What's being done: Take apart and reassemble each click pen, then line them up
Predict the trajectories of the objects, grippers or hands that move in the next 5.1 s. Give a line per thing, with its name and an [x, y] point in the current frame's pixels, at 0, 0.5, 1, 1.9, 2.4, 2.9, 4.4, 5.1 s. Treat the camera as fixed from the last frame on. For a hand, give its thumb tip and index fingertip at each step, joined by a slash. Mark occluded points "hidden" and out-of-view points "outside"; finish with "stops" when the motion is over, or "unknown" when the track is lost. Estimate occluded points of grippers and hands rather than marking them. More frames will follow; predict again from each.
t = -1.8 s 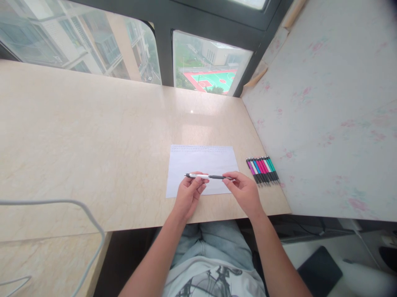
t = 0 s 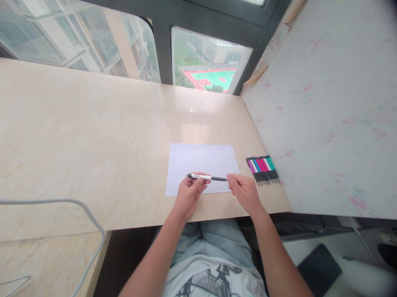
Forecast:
right hand: [229, 175]/[231, 191] [228, 177]/[229, 190] [226, 176]/[225, 184] [226, 176]/[229, 192] [226, 174]/[228, 185] [223, 176]/[220, 177] [222, 179]/[220, 184] [222, 184]/[220, 192]

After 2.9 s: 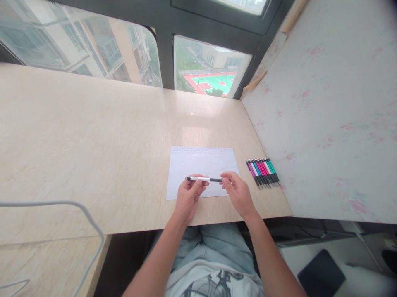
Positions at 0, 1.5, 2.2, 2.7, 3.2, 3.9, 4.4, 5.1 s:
white click pen with black grip: [208, 179] [212, 181] [209, 180] [212, 185] [223, 183] [250, 175] [258, 173] [258, 173]
left hand: [202, 180]/[202, 177] [206, 181]/[206, 178] [205, 180]/[205, 177] [212, 187]/[212, 184] [218, 193]/[217, 191] [211, 184]/[214, 186] stops
right hand: [224, 179]/[221, 180] [222, 182]/[220, 187] [223, 187]/[221, 196] [222, 181]/[217, 176] [227, 177]/[233, 164] [254, 174]/[263, 162] [263, 173]/[273, 164] [261, 173]/[273, 163]

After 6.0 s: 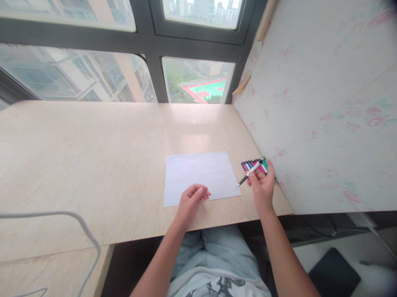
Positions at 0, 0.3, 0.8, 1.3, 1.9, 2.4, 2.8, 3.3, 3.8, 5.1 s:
white click pen with black grip: [249, 173] [244, 166] [237, 165] [235, 156] [240, 160] [235, 157] stops
left hand: [203, 189]/[207, 190] [204, 190]/[208, 191] [205, 190]/[208, 191] [207, 189]/[210, 191] [209, 194]/[208, 181] [205, 200]/[206, 186] unknown
right hand: [251, 172]/[265, 161] [245, 163]/[253, 154] [237, 163]/[246, 151] [234, 153]/[241, 147] [235, 150]/[227, 154] [225, 152]/[226, 160] [223, 154]/[226, 161] [227, 151]/[227, 160] [225, 152]/[226, 161] [224, 153]/[226, 161]

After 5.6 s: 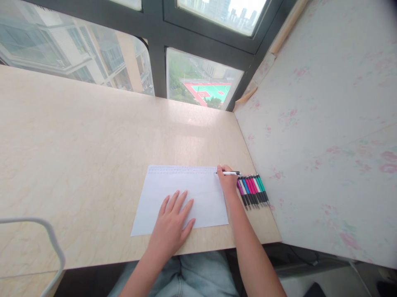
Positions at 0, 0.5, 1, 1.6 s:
white click pen with black grip: [228, 173] [228, 173] [227, 173] [236, 174]

